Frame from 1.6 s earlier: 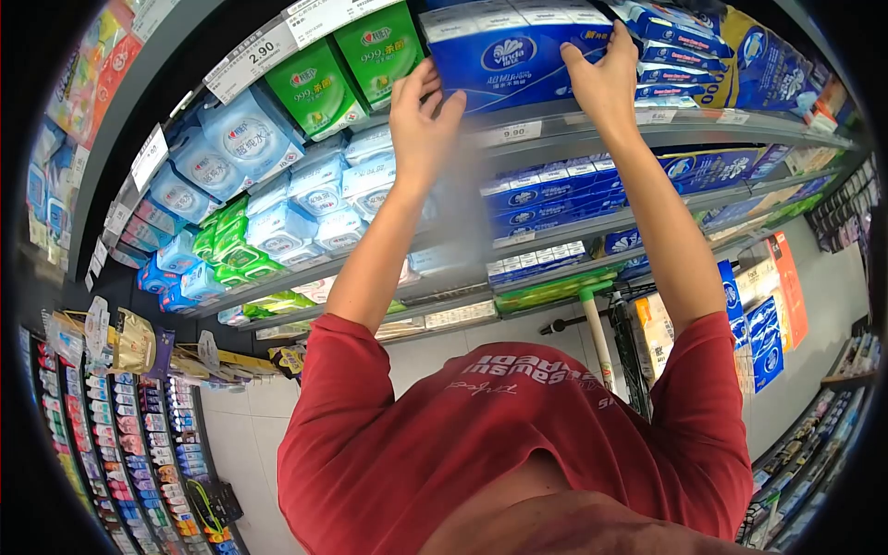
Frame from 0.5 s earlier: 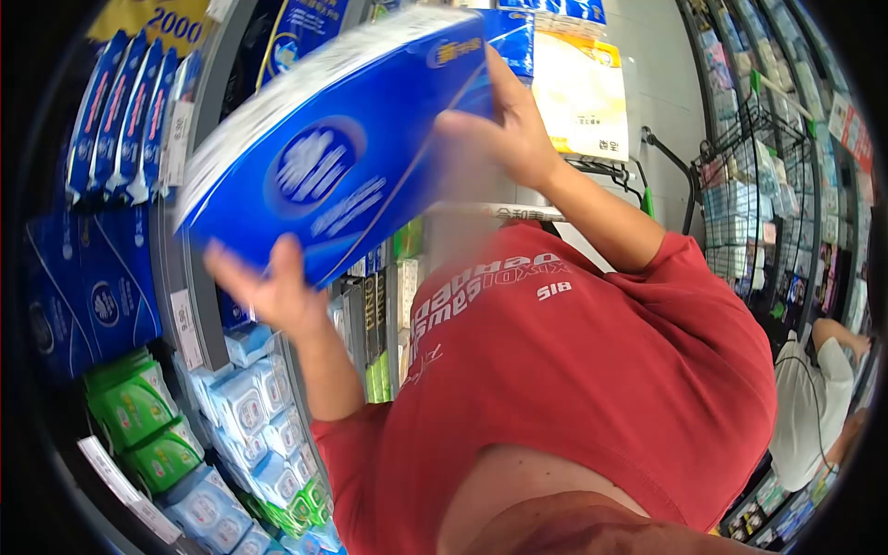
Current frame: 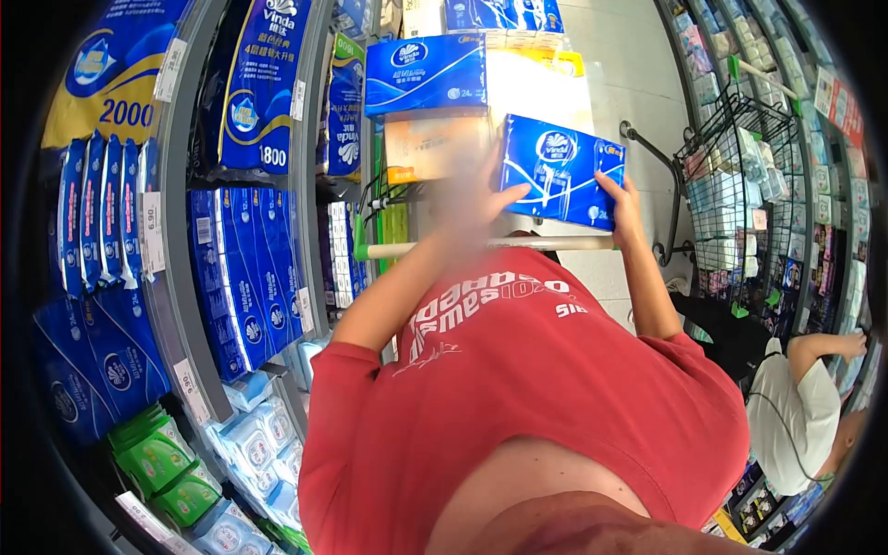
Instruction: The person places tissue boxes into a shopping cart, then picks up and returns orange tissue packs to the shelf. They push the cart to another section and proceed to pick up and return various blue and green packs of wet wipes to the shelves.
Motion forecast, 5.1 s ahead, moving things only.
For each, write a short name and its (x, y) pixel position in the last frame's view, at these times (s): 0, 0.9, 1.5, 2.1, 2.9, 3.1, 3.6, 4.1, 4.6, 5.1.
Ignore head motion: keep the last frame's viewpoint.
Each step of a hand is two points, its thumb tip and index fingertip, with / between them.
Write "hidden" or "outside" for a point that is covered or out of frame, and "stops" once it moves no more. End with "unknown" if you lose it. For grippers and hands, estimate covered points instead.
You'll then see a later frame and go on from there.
blue Vinda tissue pack: (562, 173) (538, 71) (512, 95) stops
blue Vinda tissue pack: (67, 382) (67, 382) (67, 382) (67, 382) (93, 408) (102, 415) (128, 435) (290, 245) (424, 159) (426, 148)
left hand: (527, 188)/(501, 137) (413, 182)/(412, 172) (336, 251)/(331, 243) (119, 436)/(108, 457) unknown
right hand: (597, 176)/(598, 169) (575, 71)/(599, 68) (404, 227)/(402, 219) (96, 396)/(73, 376) unknown

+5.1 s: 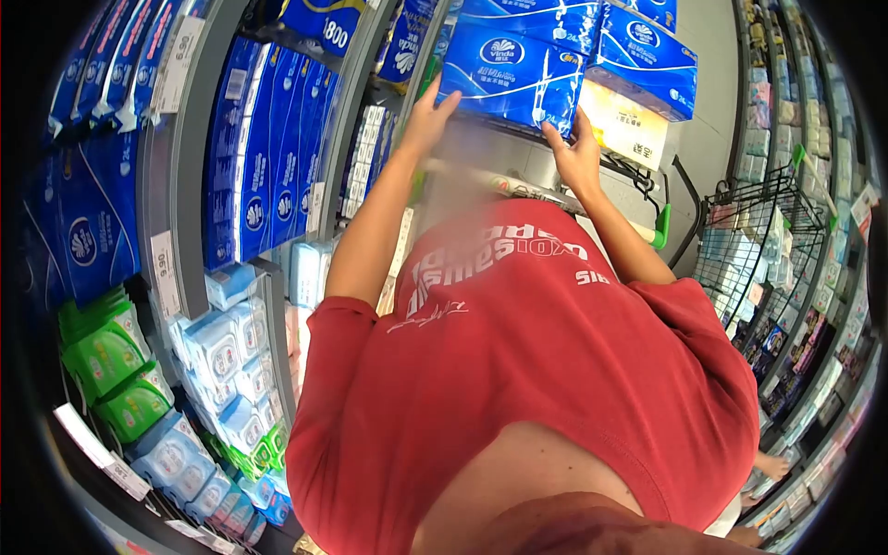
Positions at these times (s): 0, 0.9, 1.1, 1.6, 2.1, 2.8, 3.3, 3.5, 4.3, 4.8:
blue Vinda tissue pack: (90, 222) (90, 222) (90, 222) (87, 243) (90, 244) (85, 303) (259, 192) (463, 156) (631, 130) (625, 126)
left hand: (460, 94)/(447, 70) (179, 240)/(142, 240) (114, 299)/(90, 306) (88, 275)/(86, 283) (110, 286)/(101, 300) (138, 381)/(107, 391) (231, 344)/(162, 314) (388, 264)/(357, 203) (621, 136)/(617, 95) (603, 172)/(621, 145)
right hand: (544, 124)/(569, 102) (280, 113)/(265, 108) (109, 207)/(95, 201) (69, 220)/(65, 172) (78, 221)/(65, 152) unknown

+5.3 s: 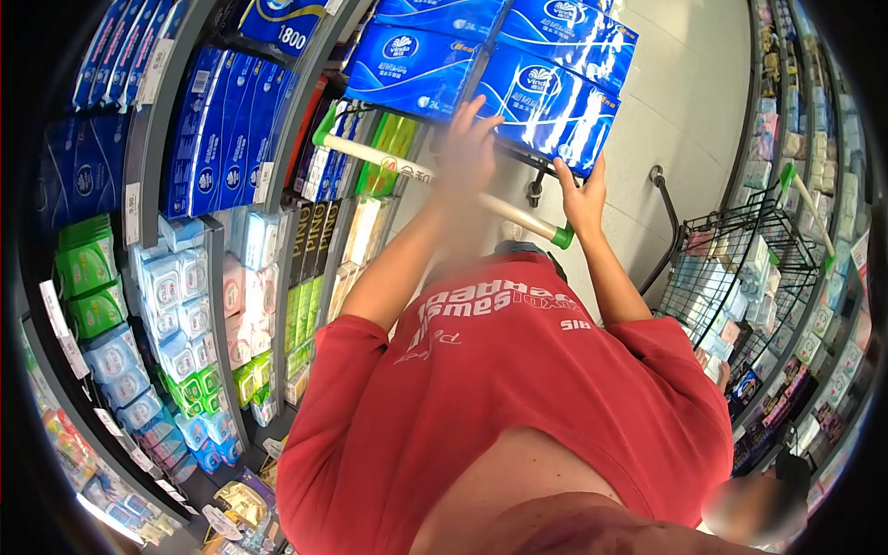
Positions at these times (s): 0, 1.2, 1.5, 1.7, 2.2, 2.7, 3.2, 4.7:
shopping cart with green-tipped handle: (479, 90) (479, 90) (479, 90) (476, 93) (477, 87) (474, 106) (426, 180) (407, 263)
light blue wet wipes pack: hidden hidden hidden hidden hidden hidden (180, 265) (167, 250)
left hand: (486, 136)/(500, 118) (400, 301)/(401, 306) (399, 276)/(397, 270) (400, 275)/(398, 271) (407, 322)/(405, 321) (387, 316)/(385, 314) (311, 312)/(313, 306) (170, 297)/(152, 298)
right hand: (560, 158)/(587, 141) (507, 132)/(508, 119) (435, 231)/(429, 223) (432, 227)/(426, 217) (402, 190)/(417, 178) (405, 207)/(423, 193) (386, 254)/(398, 253) (169, 278)/(153, 272)

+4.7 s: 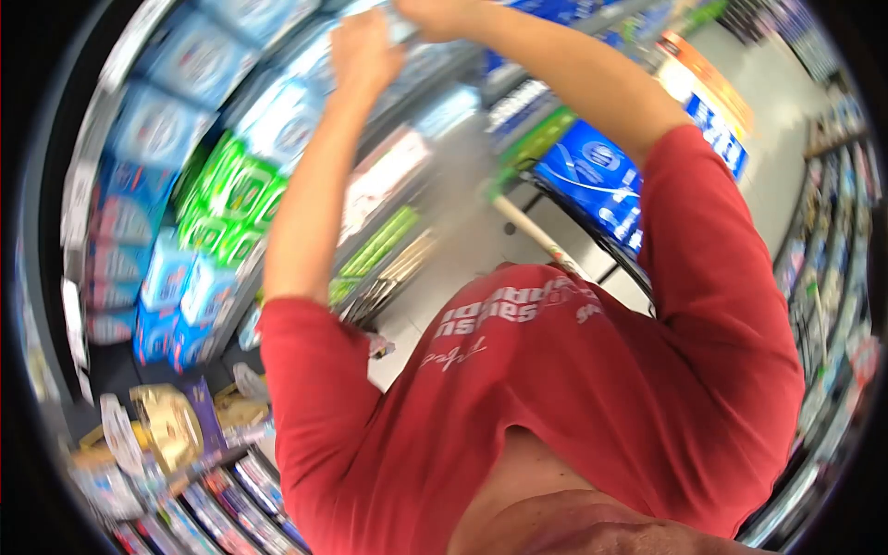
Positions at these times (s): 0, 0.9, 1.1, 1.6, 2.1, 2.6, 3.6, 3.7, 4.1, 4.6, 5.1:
light blue wet wipes pack: (395, 24) (684, 145) (704, 147) (713, 138) (717, 147) stops
light blue wet wipes pack: hidden hidden hidden hidden hidden (286, 121) (336, 129) (388, 116) (627, 160) (714, 189) (711, 184)
left hand: (399, 42)/(378, 19) (689, 139)/(687, 116) (705, 134)/(698, 117) (670, 117)/(672, 98) (460, 82)/(461, 60) (281, 149)/(250, 127) (345, 142)/(315, 109) (392, 135)/(367, 94) (622, 168)/(619, 127) (717, 183)/(700, 168) (649, 155)/(650, 135)
right hand: (420, 29)/(403, 7) (700, 149)/(714, 141) (720, 143)/(734, 150) (722, 142)/(740, 139) (528, 74)/(526, 60) (309, 122)/(279, 89) (375, 131)/(351, 96) (425, 132)/(413, 88) (638, 172)/(653, 151) (728, 192)/(735, 201) (721, 190)/(741, 192)

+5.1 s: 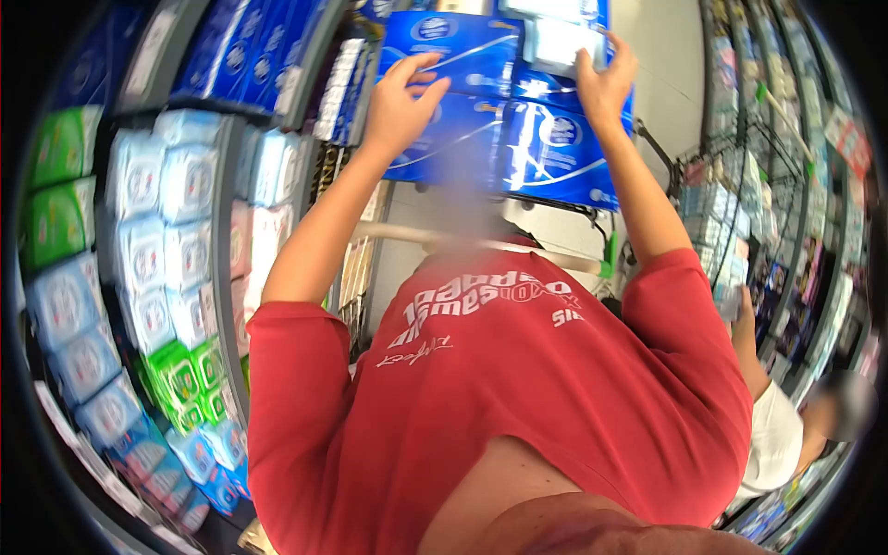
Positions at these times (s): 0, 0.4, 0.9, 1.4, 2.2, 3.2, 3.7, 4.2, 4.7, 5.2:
light blue wet wipes pack: hidden hidden (153, 322) (149, 287) (389, 112) (477, 28) stops
light blue wet wipes pack: hidden hidden hidden hidden hidden hidden hidden (155, 332) (149, 338) (201, 269)
left hand: (444, 83)/(434, 57) (189, 281)/(175, 275) (157, 342)/(135, 341) (151, 296)/(128, 298) (363, 122)/(344, 105) (449, 80)/(432, 37) (198, 250)/(184, 239) (157, 346)/(140, 345) (161, 345)/(138, 345) (217, 275)/(181, 266)
right hand: (577, 49)/(606, 36) (360, 94)/(347, 83) (148, 285)/(121, 289) (150, 257)/(124, 262) (399, 110)/(402, 73) (481, 66)/(490, 29) (272, 177)/(251, 163) (152, 310)/(124, 317) (149, 313)/(139, 318) (223, 257)/(188, 247)

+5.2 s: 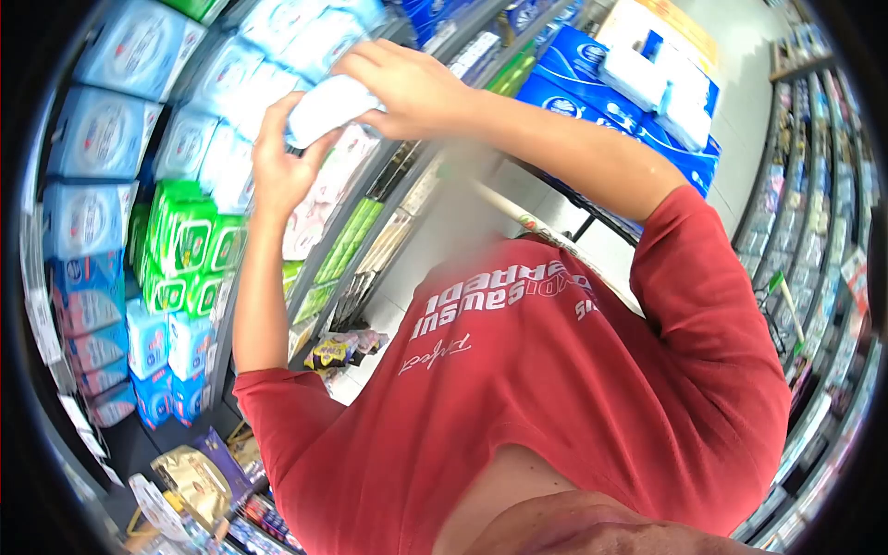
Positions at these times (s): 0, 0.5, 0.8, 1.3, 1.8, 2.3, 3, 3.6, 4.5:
light blue wet wipes pack: (333, 110) (597, 114) (616, 111) stops
green wet wipes pack: (191, 243) (191, 243) (191, 243) (191, 243) (190, 238) (188, 232) (195, 247) (575, 181) (676, 165)
left hand: (334, 132)/(305, 98) (591, 100)/(571, 78) (594, 108)/(577, 88) (481, 112)/(479, 93) (200, 159)/(178, 149) (180, 236)/(155, 230) (208, 259)/(170, 253) (563, 178)/(550, 139) (654, 178)/(664, 152)
right hand: (363, 116)/(341, 78) (607, 112)/(626, 104) (631, 125)/(655, 117) (528, 88)/(528, 75) (267, 113)/(248, 101) (199, 210)/(169, 194) (210, 239)/(179, 223) (588, 179)/(603, 160) (685, 168)/(705, 170)

